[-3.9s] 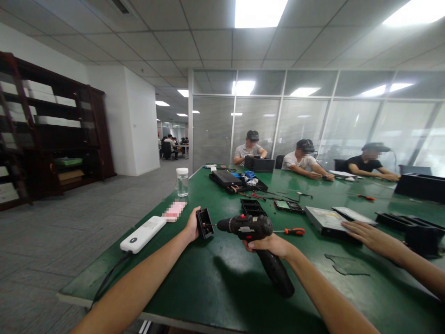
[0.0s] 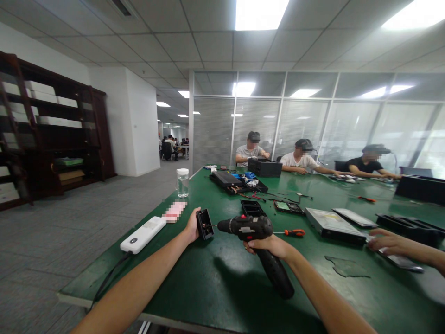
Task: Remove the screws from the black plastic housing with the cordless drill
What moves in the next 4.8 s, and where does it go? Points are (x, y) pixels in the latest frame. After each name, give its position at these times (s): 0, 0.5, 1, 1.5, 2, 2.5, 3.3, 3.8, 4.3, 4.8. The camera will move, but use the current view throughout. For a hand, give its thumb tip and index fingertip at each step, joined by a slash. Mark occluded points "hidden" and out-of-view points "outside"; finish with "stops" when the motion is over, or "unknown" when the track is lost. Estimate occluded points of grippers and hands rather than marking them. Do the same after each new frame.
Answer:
right hand: (256, 246)/(254, 250) (253, 246)/(249, 248) (258, 248)/(255, 251) (252, 246)/(247, 247) stops

